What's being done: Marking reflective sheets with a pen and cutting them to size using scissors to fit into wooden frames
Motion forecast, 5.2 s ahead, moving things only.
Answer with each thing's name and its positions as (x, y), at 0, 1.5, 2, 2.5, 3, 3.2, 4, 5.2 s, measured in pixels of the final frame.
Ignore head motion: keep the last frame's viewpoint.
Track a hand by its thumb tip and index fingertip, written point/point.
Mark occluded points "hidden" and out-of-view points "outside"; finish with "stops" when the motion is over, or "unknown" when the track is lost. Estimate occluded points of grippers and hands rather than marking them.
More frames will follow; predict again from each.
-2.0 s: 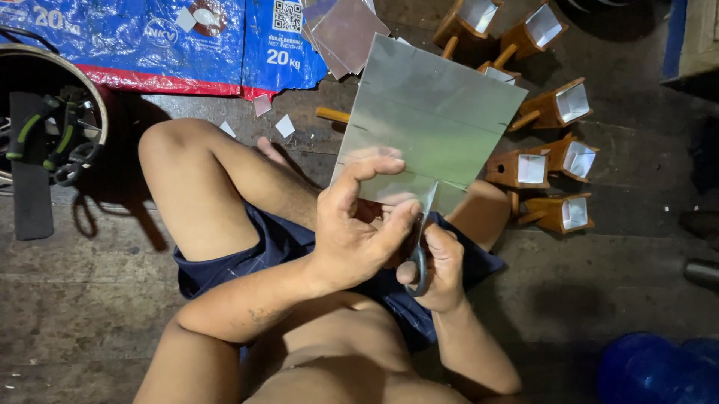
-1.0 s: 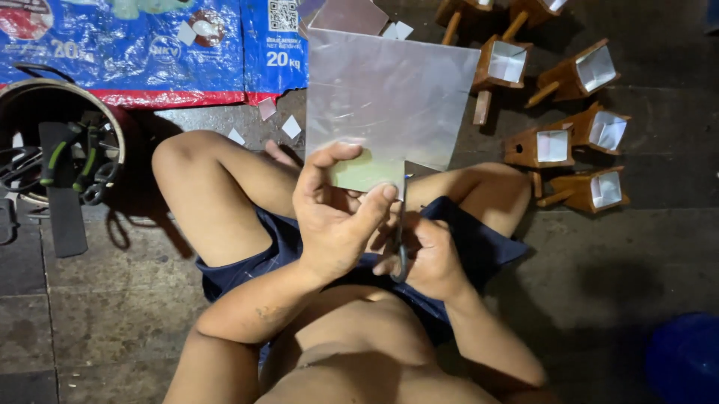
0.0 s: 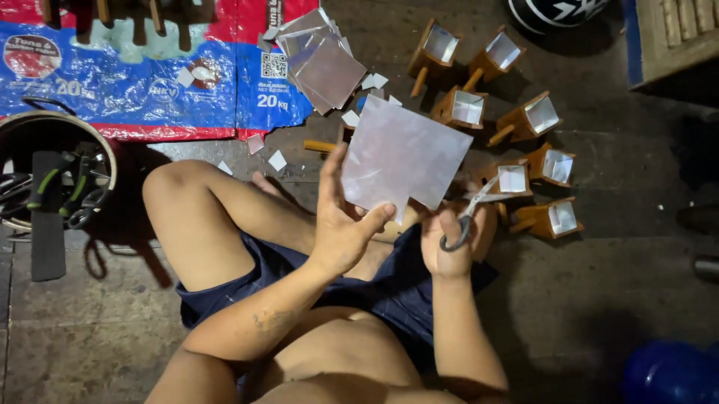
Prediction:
reflective silver sheet: (404, 157) (394, 156) (393, 159) (393, 162) (394, 161) (395, 159) (393, 156) (376, 139)
dark-handled scissors: (470, 210) (390, 240) (388, 243) (385, 244) (385, 245) (386, 243) (386, 241) (388, 229)
left hand: (392, 208)/(340, 147) (372, 211)/(345, 143) (369, 211)/(332, 140) (366, 213)/(330, 141) (369, 217)/(335, 143) (369, 216)/(335, 140) (370, 216)/(332, 142) (371, 195)/(354, 156)
right hand: (435, 211)/(468, 185) (368, 260)/(358, 228) (364, 268)/(357, 231) (363, 266)/(358, 241) (359, 268)/(361, 249) (357, 269)/(365, 253) (353, 261)/(367, 248) (366, 254)/(363, 229)

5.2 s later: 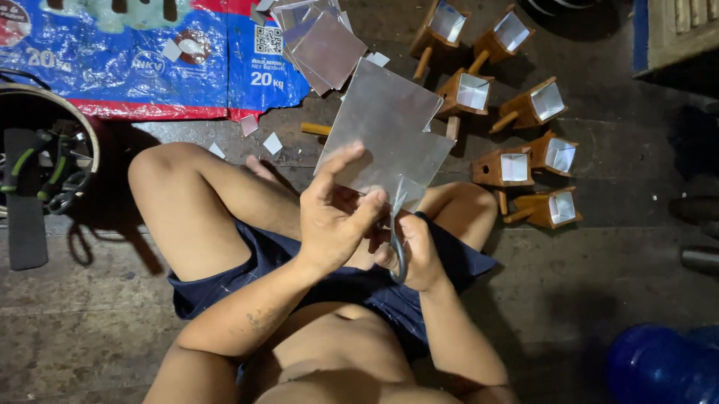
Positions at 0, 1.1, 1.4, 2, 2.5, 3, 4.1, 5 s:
reflective silver sheet: (384, 135) (387, 138) (388, 138) (397, 132) (397, 129) (396, 124) (355, 136) (358, 128)
dark-handled scissors: (394, 230) (399, 240) (398, 239) (405, 237) (405, 233) (404, 223) (396, 232) (446, 179)
left hand: (378, 194)/(359, 152) (387, 210)/(362, 160) (389, 208)/(363, 160) (397, 203)/(363, 149) (401, 206)/(369, 151) (393, 196)/(370, 138) (356, 203)/(336, 158) (352, 177)/(340, 139)
right hand: (373, 258)/(367, 229) (371, 267)/(367, 239) (373, 261)/(374, 248) (375, 266)/(382, 237) (374, 260)/(382, 237) (381, 230)/(372, 200) (405, 226)/(387, 223) (407, 184)/(434, 155)

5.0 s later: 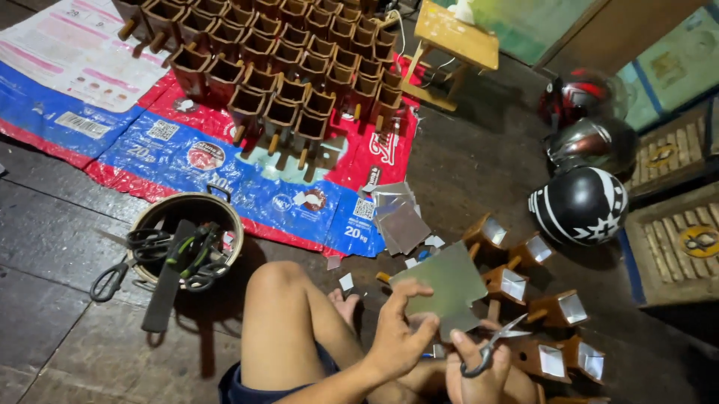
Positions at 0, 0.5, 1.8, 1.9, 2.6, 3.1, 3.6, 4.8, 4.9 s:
reflective silver sheet: (443, 290) (477, 260) (466, 256) (465, 255) (459, 253) (465, 259) (465, 261) (472, 262) (473, 262)
dark-handled scissors: (491, 343) (516, 326) (510, 315) (511, 316) (442, 339) (444, 334) (451, 333) stops
left hand: (432, 323)/(429, 293) (468, 295)/(460, 267) (469, 286)/(448, 254) (465, 285)/(443, 247) (433, 281)/(439, 255) (443, 298)/(445, 257) (442, 300)/(443, 260) (447, 300)/(451, 259) (448, 300)/(453, 259)
right hand: (458, 341)/(481, 321) (484, 317)/(517, 298) (475, 298)/(510, 298) (476, 301)/(511, 298) (417, 350)/(419, 320) (424, 352)/(421, 324) (428, 346)/(423, 322) (431, 339)/(430, 333) (428, 336)/(431, 333)

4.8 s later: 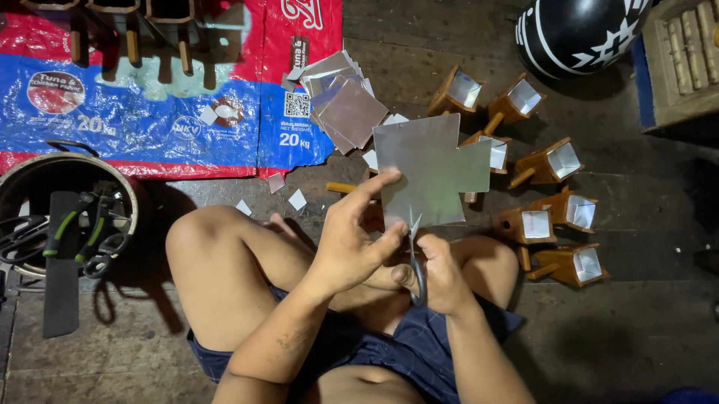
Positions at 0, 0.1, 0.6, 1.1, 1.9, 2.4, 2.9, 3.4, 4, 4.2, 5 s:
reflective silver sheet: (425, 171) (427, 170) (419, 164) (415, 163) (376, 151) (383, 160) (389, 164) (392, 168) (395, 165) (395, 165) (402, 164)
left hand: (399, 227)/(395, 174) (400, 226)/(398, 173) (401, 226)/(392, 170) (400, 226)/(389, 170) (389, 200)/(386, 186) (393, 205)/(382, 175) (399, 208)/(387, 178) (404, 213)/(393, 183) (404, 213)/(394, 180) (405, 216)/(395, 182) (398, 215)/(387, 181)
right hand: (388, 273)/(392, 258) (385, 271)/(393, 258) (381, 270)/(391, 251) (374, 267)/(390, 256) (373, 274)/(391, 263) (371, 262)/(376, 240) (384, 262)/(387, 245) (382, 262)/(385, 240) (379, 266)/(389, 251) (378, 266)/(386, 247) (382, 258)/(400, 239)

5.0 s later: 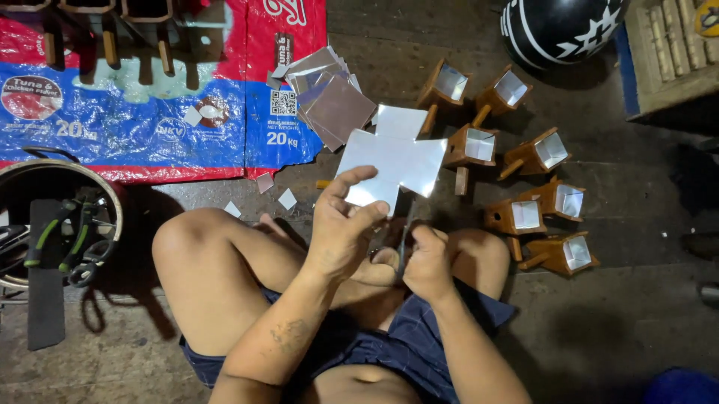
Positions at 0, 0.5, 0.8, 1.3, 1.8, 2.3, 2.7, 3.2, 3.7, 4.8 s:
reflective silver sheet: (390, 159) (434, 171) (415, 160) (417, 168) stops
dark-handled scissors: (403, 245) (496, 209) (472, 217) (404, 254) (405, 250) (405, 251) (405, 252) stops
left hand: (386, 211)/(375, 177) (387, 207)/(383, 175) (378, 197)/(367, 160) (388, 215)/(382, 164) (388, 218)/(386, 166) (390, 219)/(386, 169) (390, 220)/(384, 170) (391, 221)/(386, 171) (393, 221)/(383, 170) (387, 215)/(384, 179)
right hand: (372, 254)/(389, 234) (450, 192)/(492, 182) (454, 204)/(454, 194) (377, 261)/(374, 235) (376, 255)/(379, 253) (374, 253)/(379, 256) (376, 256)/(381, 255) (375, 263)/(385, 255) (369, 266)/(382, 258) (365, 265)/(381, 261)

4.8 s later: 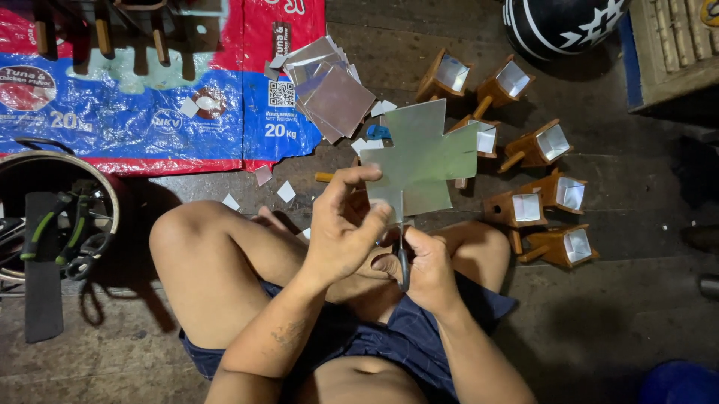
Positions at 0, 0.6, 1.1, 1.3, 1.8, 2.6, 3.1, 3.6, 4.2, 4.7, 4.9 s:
reflective silver sheet: (416, 160) (379, 145) (379, 148) (378, 150) (376, 152) (374, 153) (375, 155) (374, 153) (373, 157) (354, 142) (355, 140)
dark-handled scissors: (402, 251) (398, 239) (397, 240) (397, 240) (399, 245) (398, 248) (396, 245) (395, 240) (445, 218) (436, 200) (387, 250)
left hand: (385, 210)/(382, 173) (376, 192)/(376, 168) (385, 201)/(369, 163) (386, 201)/(369, 165) (385, 205)/(365, 169) (385, 210)/(366, 166) (389, 209)/(369, 163) (388, 210)/(369, 163) (374, 201)/(340, 148) (361, 189)/(307, 123) (352, 190)/(290, 125)
right hand: (363, 260)/(379, 256) (371, 251)/(369, 237) (366, 257)/(373, 243) (367, 257)/(375, 244) (365, 258)/(383, 260) (371, 268)/(375, 256) (362, 266)/(370, 250) (355, 262)/(367, 249) (385, 224)/(433, 192) (390, 216)/(417, 183) (382, 256)/(380, 233)

